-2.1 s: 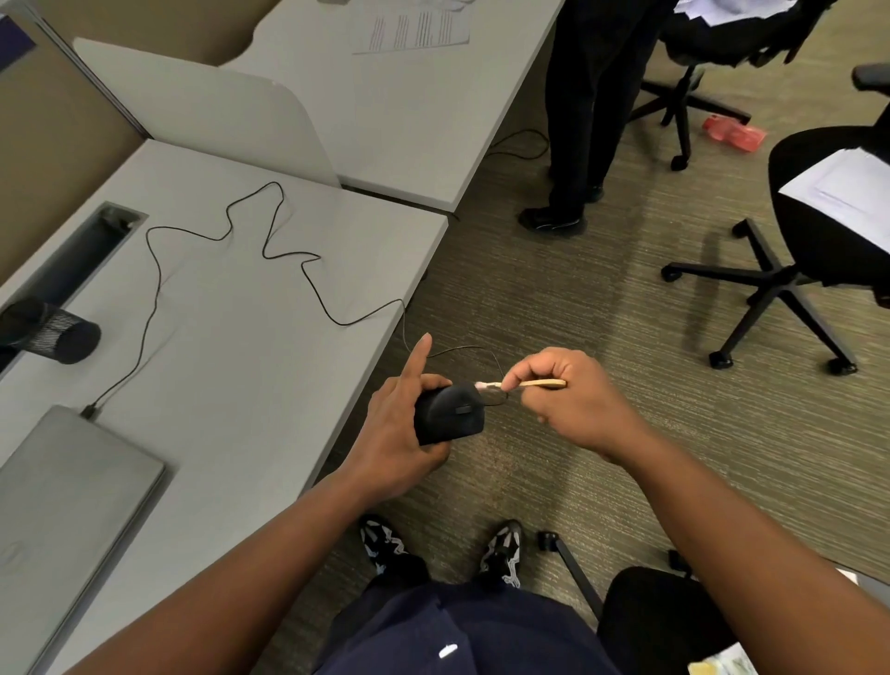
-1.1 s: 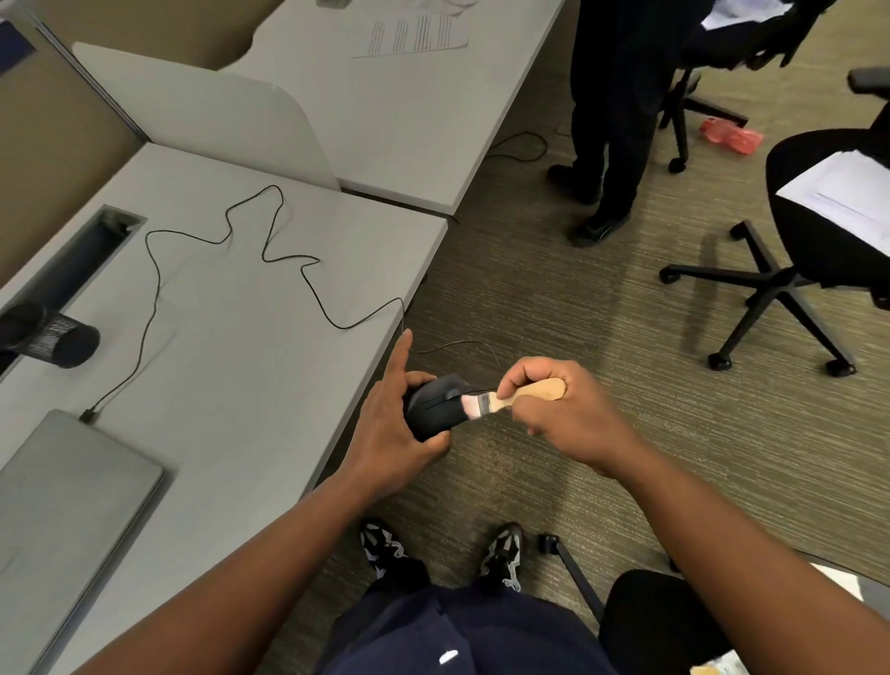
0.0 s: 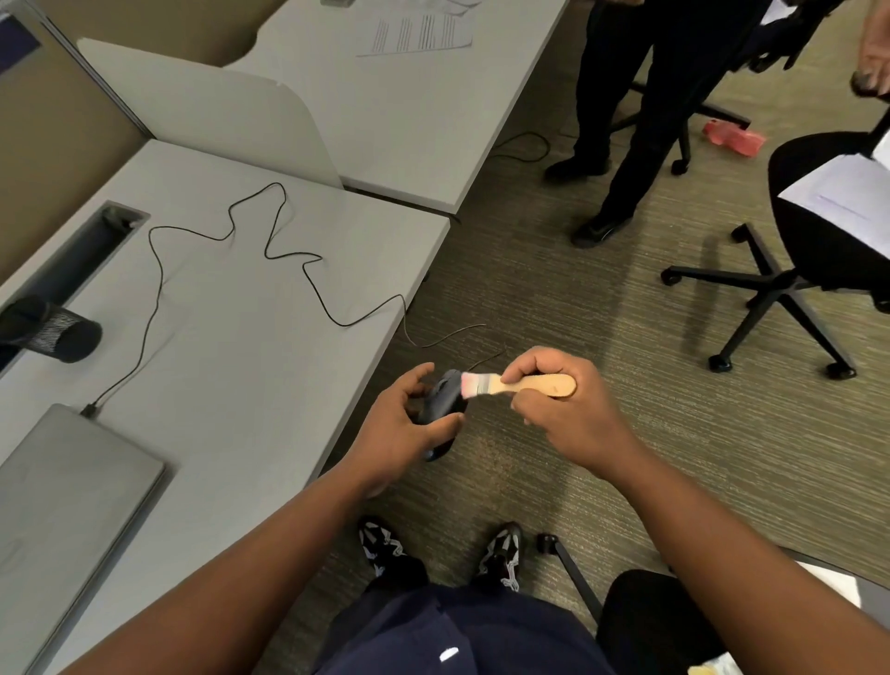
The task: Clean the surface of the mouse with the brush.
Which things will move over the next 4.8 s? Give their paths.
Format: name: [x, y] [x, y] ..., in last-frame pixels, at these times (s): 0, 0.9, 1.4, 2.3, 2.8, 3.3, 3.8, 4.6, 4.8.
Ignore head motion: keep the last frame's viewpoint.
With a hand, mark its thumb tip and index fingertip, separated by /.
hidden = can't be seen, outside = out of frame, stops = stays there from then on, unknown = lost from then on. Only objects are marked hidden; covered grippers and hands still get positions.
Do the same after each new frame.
black wired computer mouse: [444, 411] [447, 413] [457, 428] [451, 413] [446, 404] [439, 391] [439, 392] [432, 387] [432, 387]
small wooden-handled brush: [517, 385] [512, 369] [502, 409] [503, 361] [507, 415] [502, 402] [518, 380] [513, 406] [522, 387]
left hand: [462, 420]/[434, 357] [465, 444]/[454, 369] [473, 466]/[461, 368] [470, 475]/[463, 352] [466, 473]/[456, 350] [464, 451]/[455, 345] [455, 448]/[454, 357] [452, 439]/[449, 361] [450, 437]/[450, 361]
right hand: [515, 399]/[505, 388] [504, 369]/[499, 371] [505, 414]/[485, 416] [499, 369]/[484, 359] [510, 412]/[491, 421] [509, 407]/[482, 404] [524, 384]/[499, 368] [517, 420]/[499, 408] [514, 401]/[509, 391]

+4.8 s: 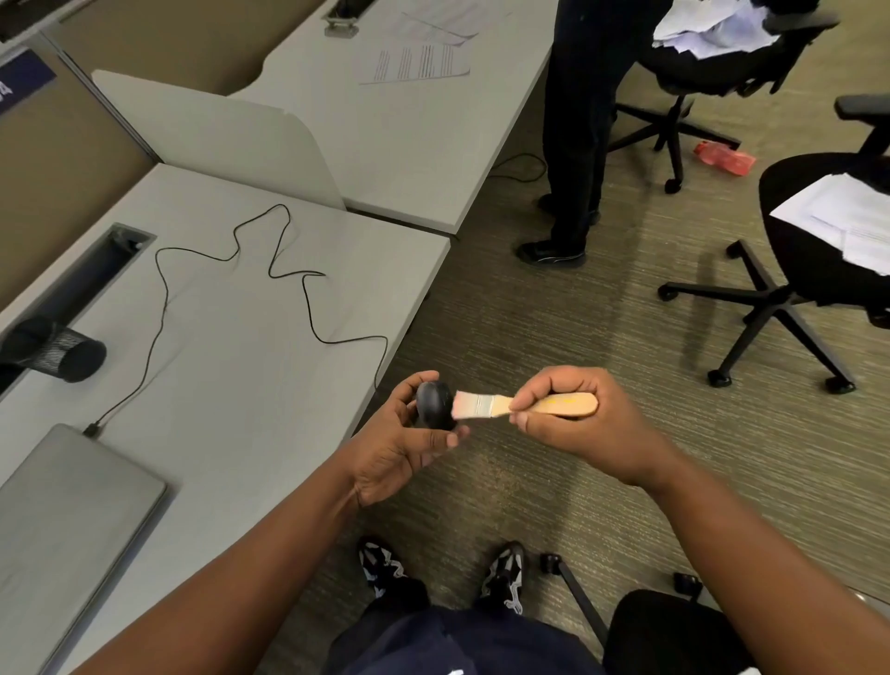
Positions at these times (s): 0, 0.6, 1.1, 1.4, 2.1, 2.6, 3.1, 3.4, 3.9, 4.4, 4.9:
black wired computer mouse: [435, 405] [433, 397] [417, 383] [422, 391] [426, 388] [442, 403] [445, 412] [447, 409] [439, 404] [438, 409] [444, 418]
small wooden-handled brush: [524, 405] [518, 409] [499, 417] [518, 412] [529, 400] [528, 398] [528, 391] [511, 399] [525, 383] [530, 376] [535, 376]
left hand: [453, 455]/[452, 379] [453, 429]/[446, 382] [431, 392]/[440, 381] [422, 389]/[437, 386] [419, 384]/[434, 382] [440, 440]/[440, 396] [446, 440]/[447, 401] [449, 432]/[451, 398] [442, 423]/[453, 404] [429, 418]/[460, 410] [435, 434]/[458, 420]
right hand: [516, 418]/[511, 409] [514, 419]/[507, 415] [496, 425]/[483, 408] [509, 419]/[497, 406] [520, 407]/[510, 393] [515, 406]/[505, 388] [521, 395]/[516, 379] [506, 404]/[495, 389] [527, 384]/[515, 373] [527, 376]/[519, 371] [533, 378]/[531, 377]

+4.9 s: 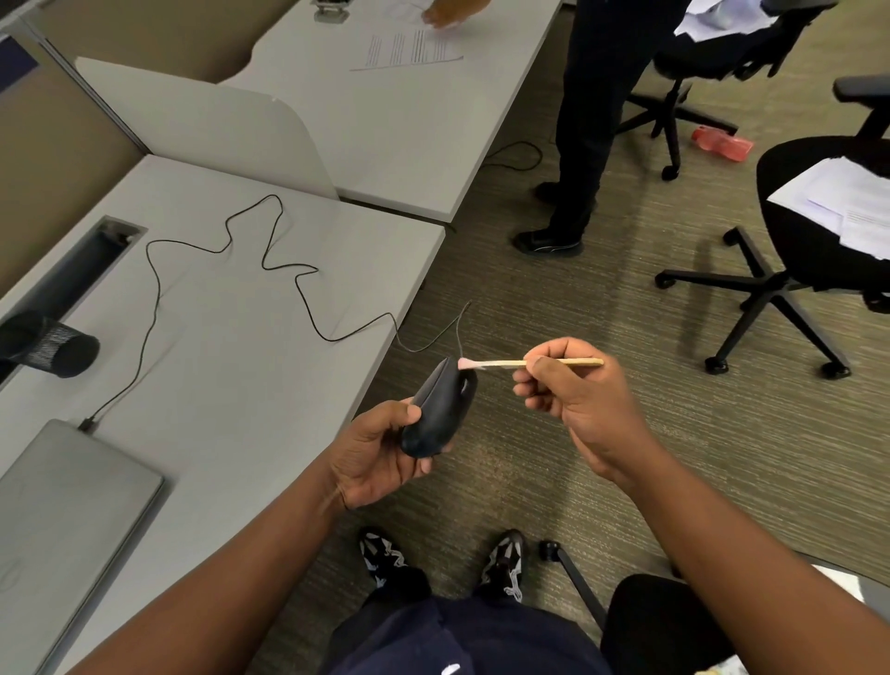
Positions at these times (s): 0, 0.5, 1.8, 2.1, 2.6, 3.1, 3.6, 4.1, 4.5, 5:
black wired computer mouse: [439, 406] [443, 409] [447, 410] [443, 410] [442, 406] [447, 419] stops
small wooden-handled brush: [530, 363] [534, 363] [508, 383] [504, 394] [474, 408] [477, 407] [487, 398] [501, 376] [522, 367] [511, 379]
left hand: [430, 422]/[454, 408] [443, 451]/[443, 391] [447, 449]/[442, 375] [450, 450]/[432, 355] [449, 446]/[410, 336] [448, 457]/[405, 334] [446, 447]/[398, 334] [448, 450]/[409, 342] [445, 451]/[414, 349] [440, 449]/[413, 346]
right hand: [528, 364]/[526, 364] [528, 372]/[527, 354] [504, 384]/[494, 383] [501, 394]/[490, 394] [473, 410]/[462, 409] [473, 423]/[464, 419] [486, 407]/[475, 410] [504, 388]/[498, 376] [527, 375]/[517, 376] [522, 384]/[514, 386]

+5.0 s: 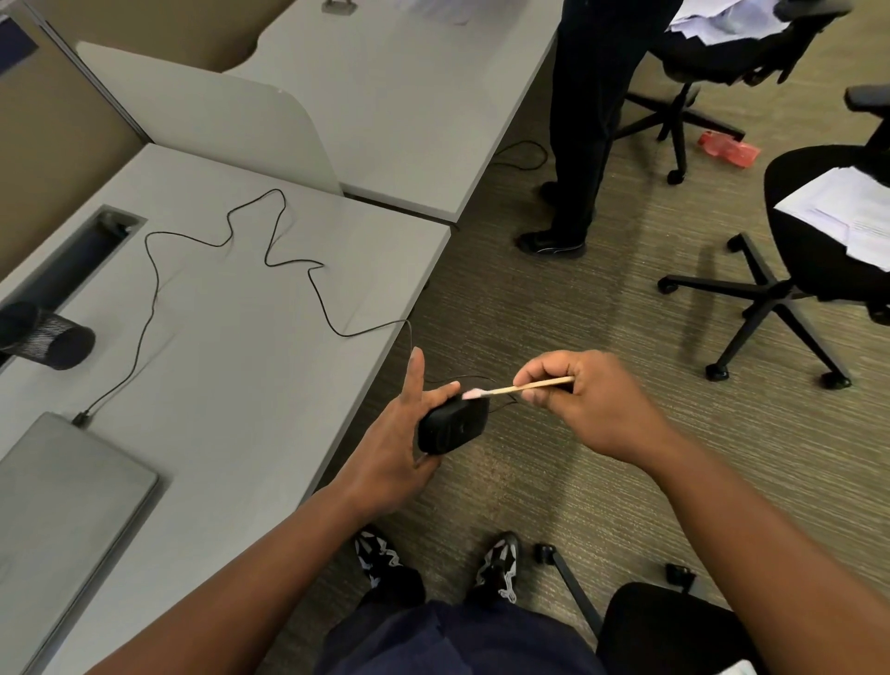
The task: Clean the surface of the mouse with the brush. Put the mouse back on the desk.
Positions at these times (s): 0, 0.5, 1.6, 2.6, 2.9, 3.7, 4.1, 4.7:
black wired computer mouse: [453, 425] [453, 425] [453, 422] [434, 384] [436, 377] [442, 386] [437, 370] [457, 371]
small wooden-handled brush: [517, 387] [531, 378] [508, 389] [528, 396] [499, 396] [537, 365] [508, 354] [499, 355]
left hand: [442, 455]/[418, 350] [441, 457]/[424, 353] [439, 456]/[427, 354] [441, 418]/[420, 360] [445, 408]/[424, 373] [429, 387]/[430, 385] [424, 371]/[437, 372] [459, 395]/[471, 377]
right hand: [529, 392]/[521, 395] [535, 384]/[524, 386] [518, 397]/[508, 397] [532, 396]/[520, 401] [502, 401]/[492, 400] [537, 364]/[526, 359] [512, 385]/[489, 365] [451, 410]/[482, 346]

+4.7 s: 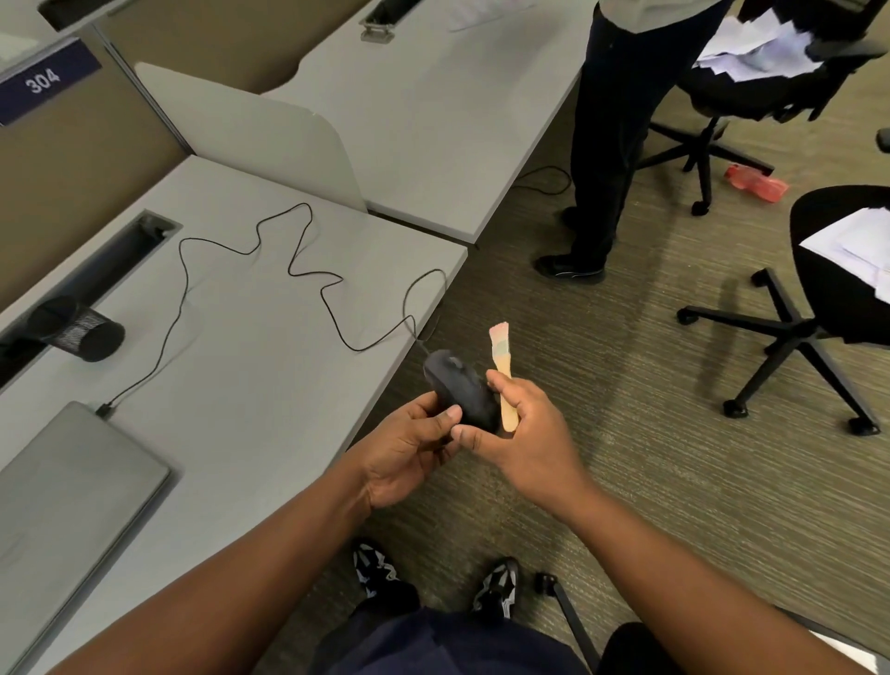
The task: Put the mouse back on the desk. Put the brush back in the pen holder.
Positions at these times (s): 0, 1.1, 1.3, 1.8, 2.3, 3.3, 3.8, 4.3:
black wired computer mouse: [462, 390] [335, 344] [312, 323] [278, 312] [288, 326] stops
small wooden-handled brush: [505, 377] [363, 320] [340, 300] [307, 288] [312, 299] [228, 269] [101, 290] [44, 292]
left hand: [462, 413]/[476, 397] [314, 344]/[313, 338] [295, 311]/[299, 320] [268, 299]/[262, 303] [280, 320]/[267, 318] [186, 354]/[191, 351] [76, 364]/[73, 365] [79, 337]/outside
right hand: [454, 428]/[489, 367] [339, 370]/[350, 325] [319, 351]/[330, 308] [294, 342]/[298, 305] [300, 354]/[308, 317] [239, 275]/[230, 275] [121, 287]/[108, 288] [47, 283]/[41, 285]

